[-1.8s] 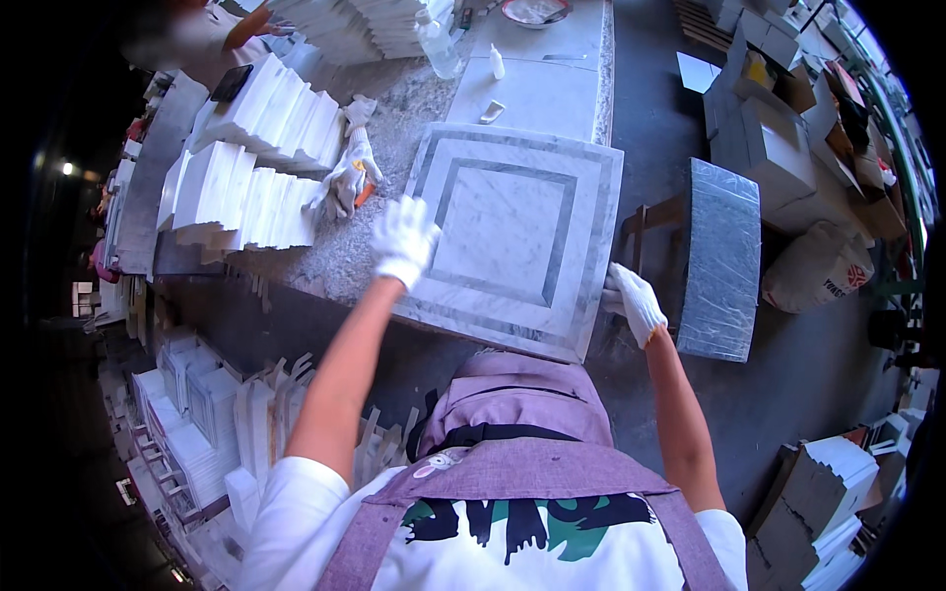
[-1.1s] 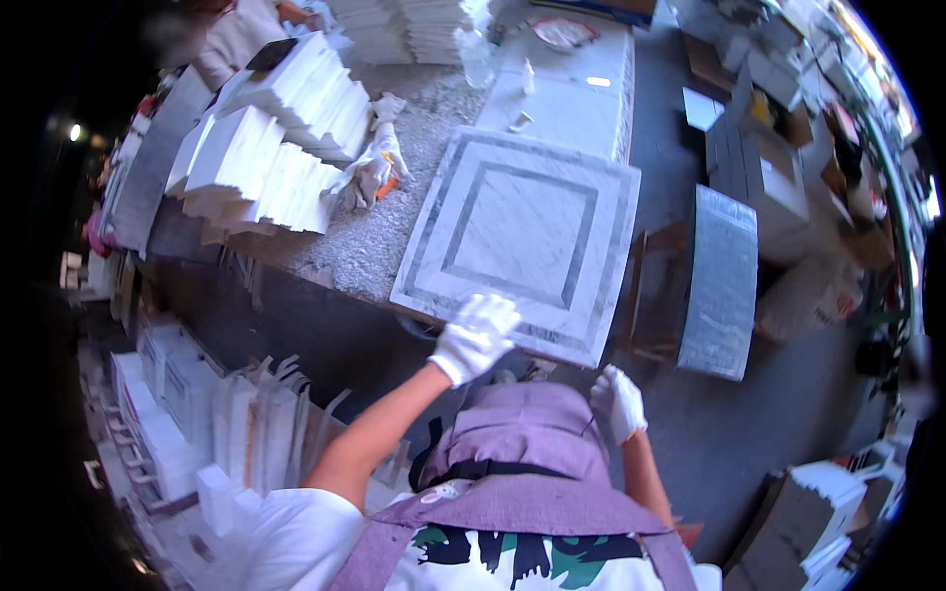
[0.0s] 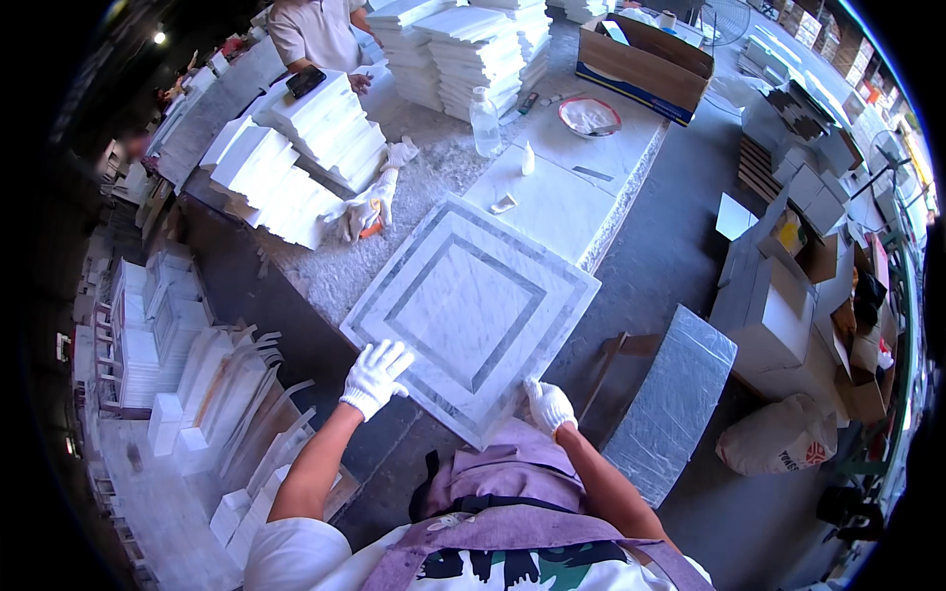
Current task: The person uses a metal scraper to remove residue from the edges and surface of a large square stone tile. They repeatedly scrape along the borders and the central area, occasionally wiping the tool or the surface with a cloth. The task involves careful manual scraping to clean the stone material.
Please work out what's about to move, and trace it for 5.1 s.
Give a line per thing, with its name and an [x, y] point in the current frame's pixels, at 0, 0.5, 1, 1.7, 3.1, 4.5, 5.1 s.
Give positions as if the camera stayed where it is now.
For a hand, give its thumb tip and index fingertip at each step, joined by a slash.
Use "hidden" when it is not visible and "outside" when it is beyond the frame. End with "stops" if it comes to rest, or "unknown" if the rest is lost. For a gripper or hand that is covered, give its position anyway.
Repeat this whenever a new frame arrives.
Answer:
square marble tile with grey borders: [466, 313] [475, 276] [476, 265] stops
left hand: [403, 393]/[410, 357] [419, 359]/[423, 321] [426, 356]/[428, 324] [570, 495]/[563, 497] [557, 392]/[547, 403] [676, 323]/[673, 300] [650, 318]/[639, 287]
right hand: [527, 379]/[523, 399] [542, 337]/[545, 354] [589, 311]/[593, 297] [600, 277]/[582, 251] [627, 300]/[621, 292] [588, 326]/[564, 328] [620, 298]/[591, 318]

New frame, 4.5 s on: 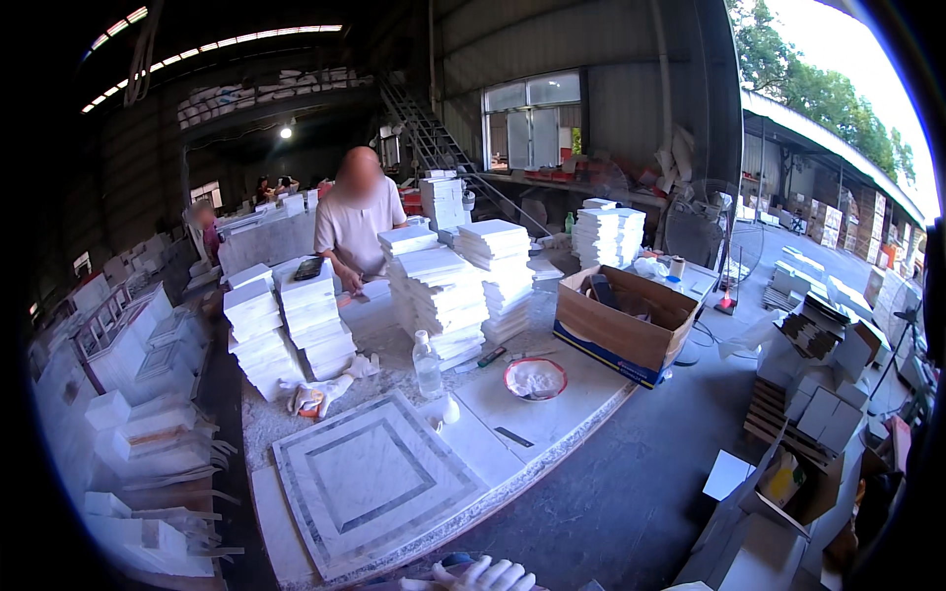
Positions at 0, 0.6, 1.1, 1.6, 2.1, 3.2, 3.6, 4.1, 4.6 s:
small white squeeze bottle: [451, 409] [451, 409] [451, 409] [450, 409] [456, 460] [448, 562] [449, 565] [412, 571] [379, 590]
flat metal scraper blade: [544, 393] [544, 393] [544, 393] [544, 393] [544, 393] [534, 392] [534, 389] [423, 485] [367, 531]
left hand: outside/[527, 572] [505, 582]/[503, 551] [445, 493]/[437, 486] [456, 424]/[438, 405] [468, 482]/[466, 468] [469, 580]/[464, 563] [470, 579]/[465, 564] [436, 583]/[429, 567] outside/[395, 585]
right hand: [438, 568]/[421, 563] [496, 557]/[464, 567] [489, 564]/[482, 575] [525, 553]/[529, 543] [541, 398]/[545, 378] [544, 392]/[545, 391] [546, 390]/[546, 387] [448, 478]/[444, 475] [384, 523]/[383, 520]

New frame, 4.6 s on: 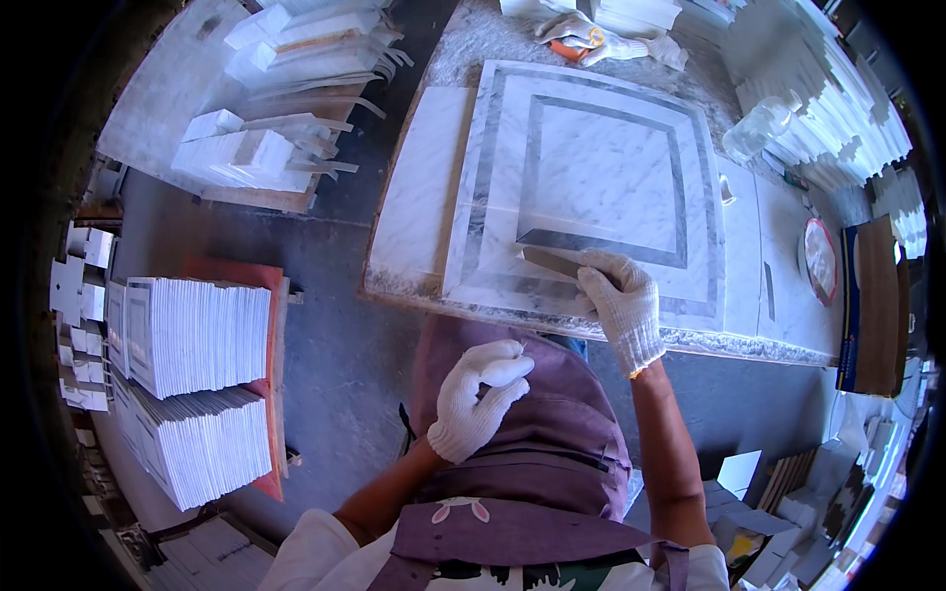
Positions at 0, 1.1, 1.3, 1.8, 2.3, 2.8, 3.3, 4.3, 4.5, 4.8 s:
small white squeeze bottle: [506, 371] [501, 361] [520, 382] [434, 261] [453, 254] [455, 255] [457, 254] [462, 247] [477, 248] [482, 252]
flat metal scraper blade: [551, 262] hidden hidden [562, 287] [527, 265] [518, 251] [521, 250] [619, 232] [611, 234] [610, 234]
left hand: [520, 386]/[526, 365] [522, 391]/[522, 352] [531, 402]/[542, 382] [463, 270]/[453, 254] [480, 261]/[464, 244] [481, 261]/[464, 244] [472, 260]/[470, 247] [449, 256]/[445, 221] [446, 258]/[453, 223] [445, 258]/[460, 227]
right hand: [585, 269]/[582, 258] [552, 377]/[545, 353] [550, 383]/[540, 361] [579, 321]/[571, 278] [548, 299]/[546, 264] [540, 286]/[535, 251] [540, 284]/[534, 252] [620, 263]/[627, 233] stops

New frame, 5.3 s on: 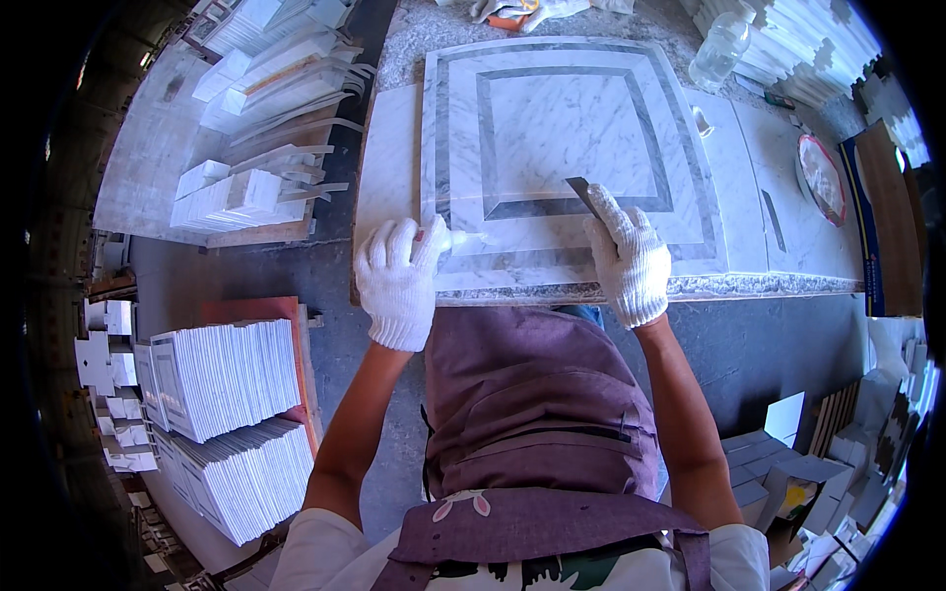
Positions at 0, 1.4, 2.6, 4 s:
small white squeeze bottle: [454, 239] [379, 200] [385, 158] [385, 158]
flat metal scraper blade: [581, 192] [592, 189] [618, 212] [594, 317]
left hand: [424, 250]/[435, 221] [392, 205]/[375, 187] [487, 267]/[455, 218] [504, 285]/[494, 229]
right hand: [592, 222]/[595, 191] [604, 224]/[606, 187] [629, 241]/[624, 227] [609, 345]/[604, 331]

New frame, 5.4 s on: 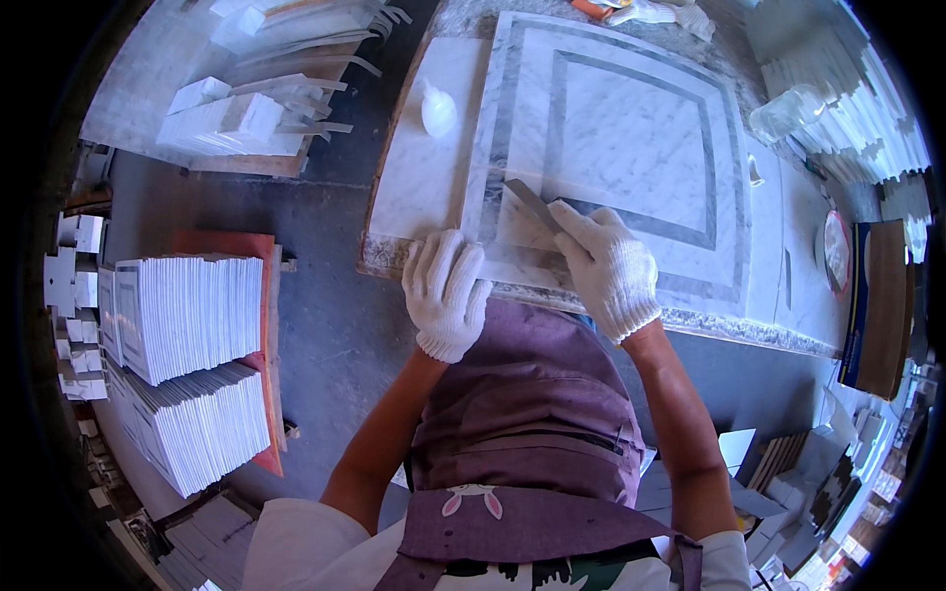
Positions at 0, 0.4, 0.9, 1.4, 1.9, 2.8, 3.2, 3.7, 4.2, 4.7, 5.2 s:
flat metal scraper blade: [531, 202] [518, 201] [509, 198] [501, 217] [501, 231] [505, 227] [515, 209] [520, 213] [531, 203] [523, 208] [516, 240]
right hand: [565, 237]/[559, 207] [562, 233]/[551, 203] [557, 226]/[542, 199] [559, 224]/[532, 207] [554, 220]/[527, 205] [554, 229]/[532, 207] [563, 229]/[546, 206] [570, 240]/[556, 213] [576, 233]/[565, 205] [567, 227]/[552, 202] [560, 258]/[545, 226]

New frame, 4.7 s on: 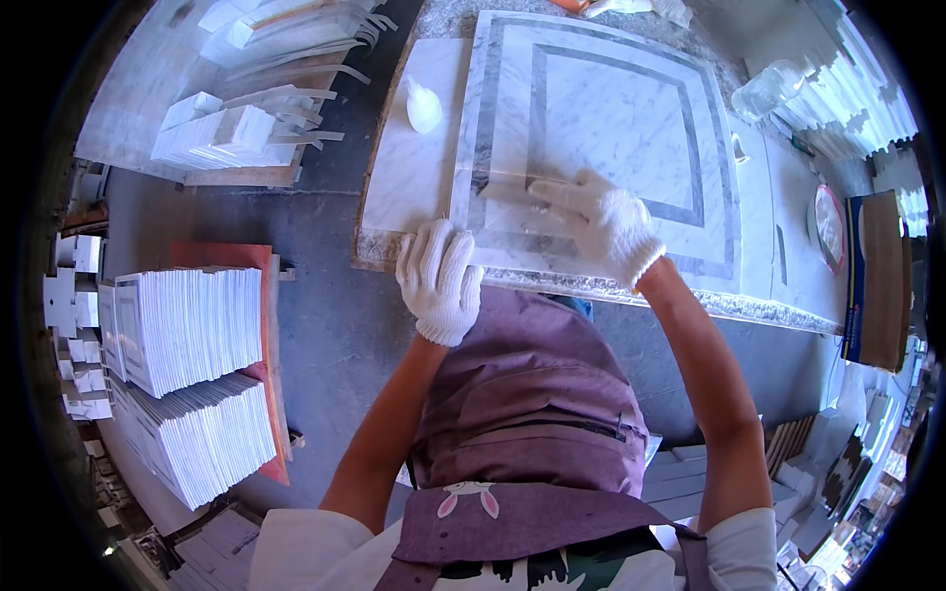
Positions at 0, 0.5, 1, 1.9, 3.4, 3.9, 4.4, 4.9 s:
flat metal scraper blade: [510, 197] [505, 228] [642, 286] [626, 341] [604, 312] [606, 308] [602, 305] [588, 319]
flat metal scraper blade: [780, 254] [780, 254] [780, 254] [780, 254] [719, 321] [621, 320] [594, 320] [623, 307]
left hand: [473, 263]/[463, 234] [469, 261]/[463, 233] [602, 368]/[608, 333] [606, 357]/[610, 350] [589, 343]/[589, 332] [588, 340]/[587, 334] [578, 339]/[574, 339] [577, 337]/[576, 339]
right hand: [554, 212]/[538, 189] [549, 243]/[533, 213] [635, 332]/[641, 297] [818, 284]/[833, 275] [708, 343]/[711, 331] [633, 348]/[641, 320] [607, 356]/[611, 321] [611, 347]/[621, 312]

